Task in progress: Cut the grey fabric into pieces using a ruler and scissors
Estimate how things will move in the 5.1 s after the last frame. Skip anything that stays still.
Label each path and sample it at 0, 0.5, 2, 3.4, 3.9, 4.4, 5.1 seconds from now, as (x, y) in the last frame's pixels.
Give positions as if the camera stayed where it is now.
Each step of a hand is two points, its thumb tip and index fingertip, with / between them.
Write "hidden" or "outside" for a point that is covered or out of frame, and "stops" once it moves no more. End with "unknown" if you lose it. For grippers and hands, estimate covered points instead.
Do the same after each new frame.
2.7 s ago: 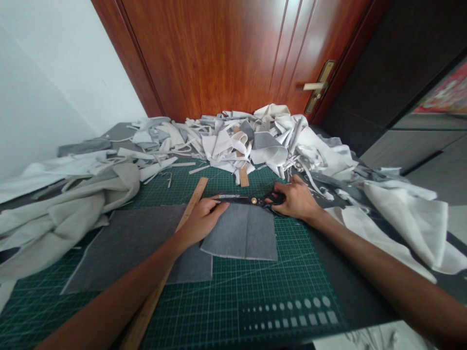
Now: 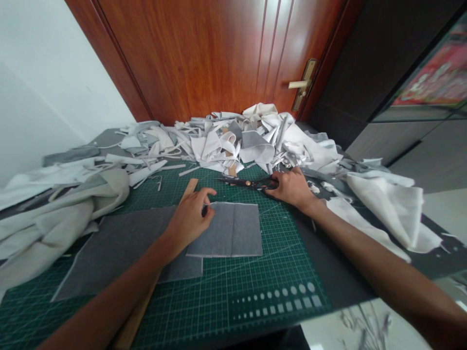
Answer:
black tailor scissors: (248, 184) (243, 187) (268, 166) (271, 170) (274, 173) stops
long wooden ruler: (158, 261) (158, 261) (239, 222) (238, 216) (240, 218) stops
left hand: (209, 207)/(216, 195) (190, 218)/(180, 197) (239, 222)/(234, 222) (232, 217)/(243, 223) (231, 220)/(245, 218) (235, 222)/(245, 218) (205, 223)/(211, 216)
right hand: (266, 187)/(272, 182) (265, 187)/(268, 182) (281, 176)/(286, 172) (288, 173)/(286, 175) (286, 181)/(285, 184) (291, 182)/(288, 186) (276, 184)/(273, 185)

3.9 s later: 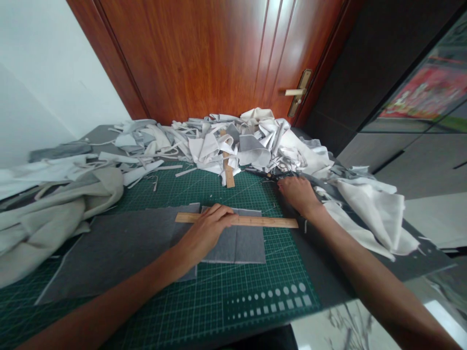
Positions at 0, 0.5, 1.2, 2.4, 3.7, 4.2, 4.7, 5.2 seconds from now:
small pink tailor's chalk: hidden hidden (268, 186) (229, 209) (204, 213) (210, 214) (219, 215) (227, 215)
left hand: (227, 223)/(241, 220) (231, 225)/(241, 220) (202, 225)/(207, 218) (196, 247)/(207, 225) (234, 267)/(239, 233) stops
right hand: (281, 185)/(280, 188) (286, 186)/(282, 190) (271, 188)/(268, 188) (228, 209)/(227, 210) (204, 217)/(207, 218) (213, 215)/(212, 218) (220, 217)/(220, 219) (228, 216)/(227, 219)

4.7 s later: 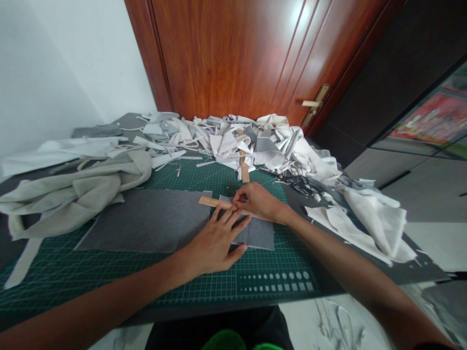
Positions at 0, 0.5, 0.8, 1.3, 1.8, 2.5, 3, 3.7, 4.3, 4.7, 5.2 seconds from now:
small pink tailor's chalk: (235, 203) (241, 204) (247, 205) (254, 207) (259, 208) (267, 211) (275, 212) (232, 199) (224, 199) (249, 205) (269, 211)
right hand: (236, 204)/(235, 207) (242, 205)/(241, 208) (246, 207)/(247, 210) (256, 208)/(254, 212) (260, 210)/(258, 212) (270, 212)/(268, 215) (279, 212)/(277, 214) (235, 200)/(232, 201) (225, 201)/(224, 202) (249, 206)/(248, 209) (270, 212)/(269, 214)

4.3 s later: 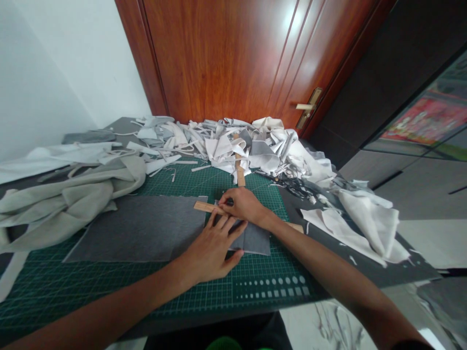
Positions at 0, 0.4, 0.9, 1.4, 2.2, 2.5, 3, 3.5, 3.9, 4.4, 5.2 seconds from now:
black tailor scissors: (277, 180) (277, 180) (277, 180) (277, 180) (277, 180) (280, 179) (280, 178) (294, 185) (315, 173) (292, 178) (273, 211)
long wooden ruler: (247, 218) (248, 218) (250, 218) (251, 218) (253, 220) (260, 245) (261, 258) (266, 266) (179, 200) (162, 198) (162, 198)
small grey fabric piece: (242, 231) (242, 231) (242, 231) (242, 231) (242, 231) (242, 231) (242, 231) (242, 231) (242, 231) (242, 231) (219, 260)
small pink tailor's chalk: (220, 204) (245, 209) (266, 215) (266, 197) (269, 195) stops
left hand: (242, 252)/(248, 225) (242, 252)/(248, 226) (242, 251)/(249, 225) (240, 249)/(249, 223) (220, 226)/(230, 223) (215, 240)/(234, 238) (230, 251)/(231, 244) (215, 250)/(230, 248) (155, 201)/(156, 198) (225, 204)/(235, 202) (232, 220)/(221, 226)
right hand: (221, 206)/(220, 207) (245, 211)/(244, 214) (267, 216)/(266, 218) (269, 195)/(266, 188) (297, 191)/(295, 184) (297, 190)/(294, 183) (294, 187)/(292, 181) (308, 193)/(311, 187) (314, 185)/(318, 181) (298, 191)/(301, 180) (286, 217)/(283, 206)

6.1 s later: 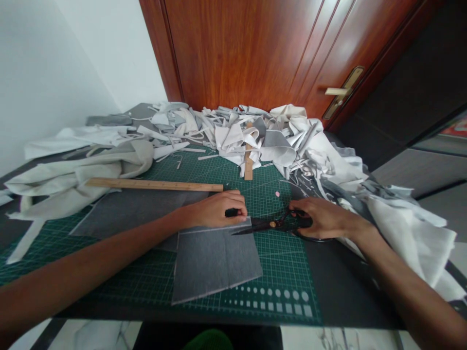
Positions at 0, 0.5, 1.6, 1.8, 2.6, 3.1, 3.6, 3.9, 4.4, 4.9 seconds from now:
black tailor scissors: (273, 225) (267, 225) (266, 224) (266, 224) (266, 225) (266, 225) (267, 226) (267, 226) (263, 227) (252, 228)
right hand: (297, 229)/(294, 219) (291, 228)/(282, 212) (291, 225)/(289, 217) (290, 225)/(288, 216) (290, 225)/(290, 217) (290, 226)/(292, 218) (289, 226)/(296, 221) (289, 226)/(297, 222) (288, 227)/(295, 223) (276, 234)/(283, 226)

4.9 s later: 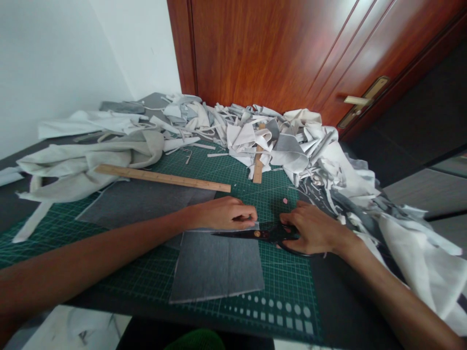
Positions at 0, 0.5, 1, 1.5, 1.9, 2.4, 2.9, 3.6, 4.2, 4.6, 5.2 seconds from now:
black tailor scissors: (257, 233) (250, 233) (250, 233) (250, 234) (250, 235) (249, 235) (250, 236) (244, 237) (239, 235) (244, 238) (237, 239)
small grey fabric piece: (219, 262) (215, 264) (216, 262) (216, 263) (216, 262) (215, 263) (216, 262) (216, 263) (214, 263) (215, 264) (209, 269)
left hand: (254, 227)/(251, 229) (254, 227)/(249, 228) (253, 226)/(250, 228) (253, 226)/(250, 228) (252, 224)/(250, 226) (252, 224)/(250, 226) (253, 225)/(250, 226) (254, 224)/(252, 225) (255, 226)/(255, 227) (235, 210)/(229, 222) (205, 230)/(205, 228)
right hand: (281, 243)/(290, 235) (273, 241)/(279, 231) (272, 240)/(279, 230) (270, 240)/(281, 232) (270, 240)/(282, 233) (270, 241)/(282, 233) (271, 240)/(282, 236) (268, 243)/(278, 238) (265, 245)/(274, 239) (269, 249)/(278, 241) (262, 249)/(273, 242)

